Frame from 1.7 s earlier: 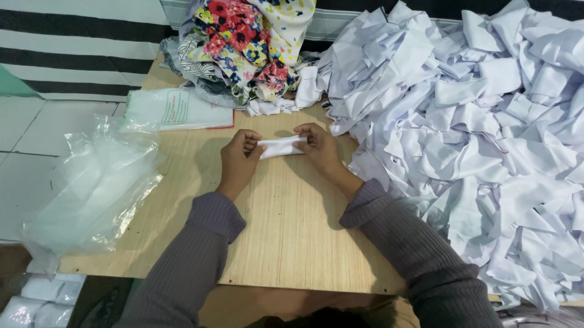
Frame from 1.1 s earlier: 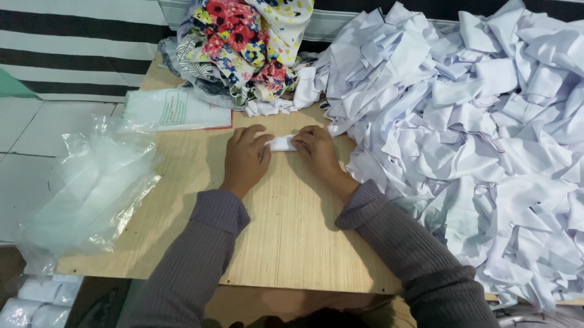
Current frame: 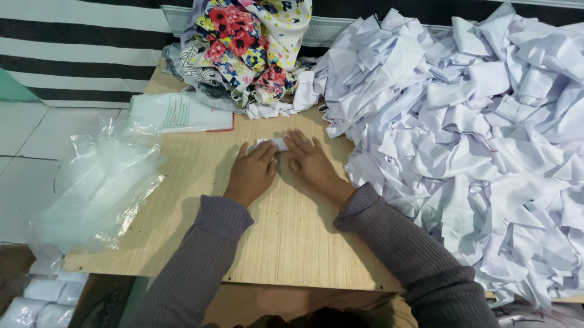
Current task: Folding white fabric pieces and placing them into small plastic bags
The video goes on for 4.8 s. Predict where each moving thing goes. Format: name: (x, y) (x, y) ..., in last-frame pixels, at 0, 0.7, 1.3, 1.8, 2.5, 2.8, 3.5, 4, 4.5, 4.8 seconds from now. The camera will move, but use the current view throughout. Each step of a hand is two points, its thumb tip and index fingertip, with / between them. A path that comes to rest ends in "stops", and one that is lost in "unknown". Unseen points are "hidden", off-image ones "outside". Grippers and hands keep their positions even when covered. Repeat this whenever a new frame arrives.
small folded white fabric bundle: (278, 145) (276, 146) (276, 146) (276, 146) (276, 146) (276, 146) (276, 146) (281, 144) (280, 146) (291, 131)
small clear plastic bag: hidden hidden (92, 223) (91, 226) (226, 203) (268, 177) (273, 166) (259, 162) (253, 162) (244, 164)
left hand: (274, 161)/(275, 147) (157, 208)/(148, 191) (76, 247)/(76, 240) (80, 237)/(65, 233) (158, 209)/(158, 199) (214, 163)/(214, 147) (282, 172)/(272, 171) (286, 179)/(274, 173) (289, 183)/(275, 176) (278, 168)/(273, 168)
right hand: (292, 160)/(284, 137) (231, 177)/(214, 166) (131, 201)/(114, 205) (103, 209)/(103, 202) (265, 160)/(261, 154) (314, 160)/(309, 149) (300, 138)/(305, 139) (284, 143)/(289, 134) (280, 149)/(288, 140) (294, 131)/(302, 125)

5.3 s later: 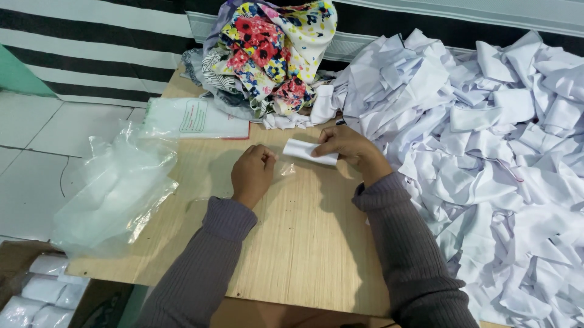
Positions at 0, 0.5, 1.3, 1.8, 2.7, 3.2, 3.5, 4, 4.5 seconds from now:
small folded white fabric bundle: (310, 152) (309, 156) (300, 170) (288, 177) (240, 181) (239, 181) (277, 167) (311, 150) (306, 162)
small clear plastic bag: (246, 169) (244, 168) (242, 171) (244, 172) (242, 170) (243, 170) (272, 154) (292, 140) (308, 136)
left hand: (273, 160)/(270, 160) (272, 159)/(271, 159) (283, 159)/(280, 160) (283, 156)/(279, 159) (282, 158)/(279, 159) (282, 159)/(279, 159) (268, 145)/(262, 137) (283, 154)/(262, 121) (287, 157)/(269, 139)
right hand: (312, 155)/(320, 146) (309, 156)/(319, 149) (300, 172)/(306, 162) (298, 173)/(286, 166) (294, 154)/(292, 157) (288, 168)/(294, 166) (297, 146)/(296, 142) (314, 118)/(307, 116) (339, 102)/(332, 100)

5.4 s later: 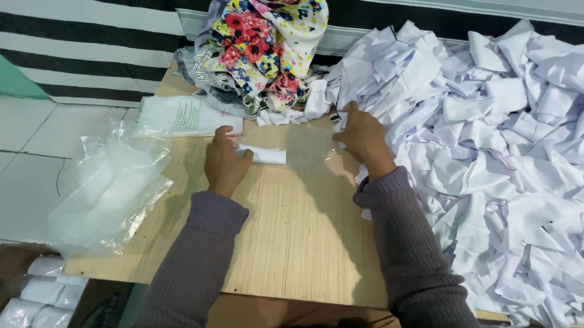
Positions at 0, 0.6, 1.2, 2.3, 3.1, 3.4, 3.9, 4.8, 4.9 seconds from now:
small folded white fabric bundle: (261, 156) (272, 160) (252, 155) (266, 159) stops
white fabric strip: hidden hidden hidden (494, 144) (530, 155) (532, 151) (512, 146) (467, 142) (467, 143)
left hand: (249, 153)/(231, 131) (274, 163)/(273, 154) (294, 160)/(294, 150) (472, 149)/(487, 134) (493, 154)/(497, 148) (516, 157)/(506, 144) (468, 131)/(469, 120) (428, 123)/(428, 111) (433, 124)/(434, 118)
right hand: (334, 138)/(347, 115) (294, 151)/(302, 150) (310, 155)/(313, 154) (504, 159)/(510, 146) (578, 150)/(565, 156) outside/(581, 161) (576, 150)/(580, 153) (499, 156)/(496, 153) (497, 157)/(496, 153)

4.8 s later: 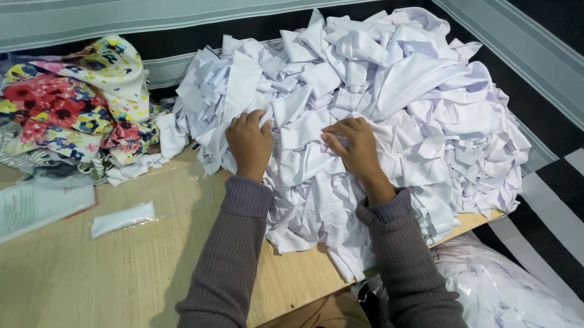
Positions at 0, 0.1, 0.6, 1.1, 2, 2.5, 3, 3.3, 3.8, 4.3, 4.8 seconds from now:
white fabric strip: (301, 130) (301, 130) (306, 119) (290, 111) hidden hidden hidden hidden hidden hidden hidden
large curved white fabric panel: hidden hidden hidden (327, 82) (331, 98) (313, 103) (291, 114) (299, 115) (303, 108) (281, 121) (204, 185)
left hand: (267, 124)/(262, 113) (271, 123)/(269, 117) (314, 134)/(305, 133) (304, 131)/(290, 110) (327, 148)/(298, 88) (286, 113)/(279, 108) (277, 111)/(256, 110) (265, 111)/(245, 108) (243, 102)/(220, 96) (253, 109)/(232, 77) (140, 181)/(110, 144)
right hand: (325, 134)/(323, 132) (325, 135)/(324, 131) (323, 128)/(328, 128) (321, 88)/(327, 79) (354, 75)/(346, 72) (346, 91)/(347, 83) (296, 111)/(297, 104) (332, 83)/(334, 81) (375, 81)/(380, 71) (292, 117)/(295, 80) (252, 151)/(251, 142)

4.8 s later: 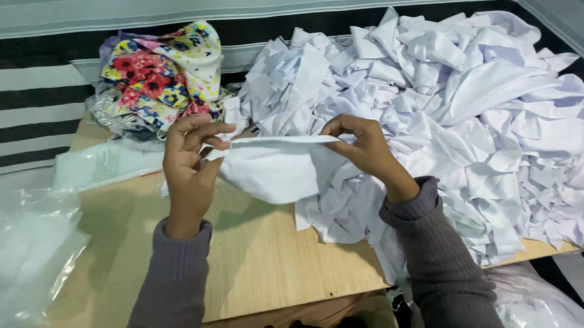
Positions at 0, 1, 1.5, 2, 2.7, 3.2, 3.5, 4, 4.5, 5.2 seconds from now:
large curved white fabric panel: (278, 169) (227, 224) (226, 221) (225, 222) (220, 228) (204, 223) stops
small white fabric piece with dark edge: hidden hidden hidden hidden hidden hidden (418, 105) (407, 89) (432, 89) (342, 103)
left hand: (223, 156)/(207, 119) (151, 211)/(137, 197) (158, 231)/(147, 197) (164, 244)/(155, 200) (161, 223)/(155, 218) (286, 178)/(288, 173) (381, 131)/(385, 123) (401, 100)/(400, 81) (403, 108)/(414, 92) (329, 103)/(323, 97)
right hand: (320, 144)/(321, 135) (266, 205)/(266, 195) (271, 204)/(267, 188) (277, 201)/(275, 191) (282, 204)/(280, 200) (371, 132)/(365, 121) (426, 97)/(427, 89) (409, 94)/(414, 92) (457, 65)/(458, 66) (391, 76)/(368, 80)

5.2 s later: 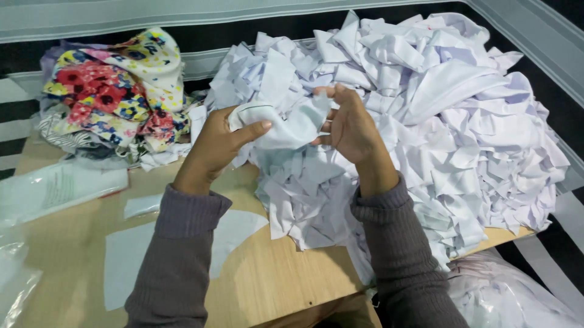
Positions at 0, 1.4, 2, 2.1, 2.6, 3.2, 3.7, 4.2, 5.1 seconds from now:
large curved white fabric panel: (217, 239) (217, 239) (205, 248) (207, 246) (208, 241) (207, 241) (192, 252) (187, 256) (176, 255)
small white fabric piece with dark edge: (285, 125) (160, 256) (145, 264) (146, 267) (127, 267) (137, 271) (137, 271) (127, 274) (109, 281)
left hand: (273, 124)/(267, 116) (121, 253)/(119, 255) (128, 241)/(121, 241) (152, 246)/(147, 246) (191, 262)/(190, 258) (147, 241)/(143, 239) (168, 248)/(162, 229) (158, 262)/(153, 226) (92, 250)/(82, 247)
right hand: (339, 90)/(319, 94) (223, 245)/(217, 241) (243, 218)/(246, 213) (249, 222)/(254, 214) (246, 225)/(252, 219) (236, 225)/(235, 213) (177, 237)/(178, 224) (169, 230)/(169, 222) (172, 256)/(155, 252)

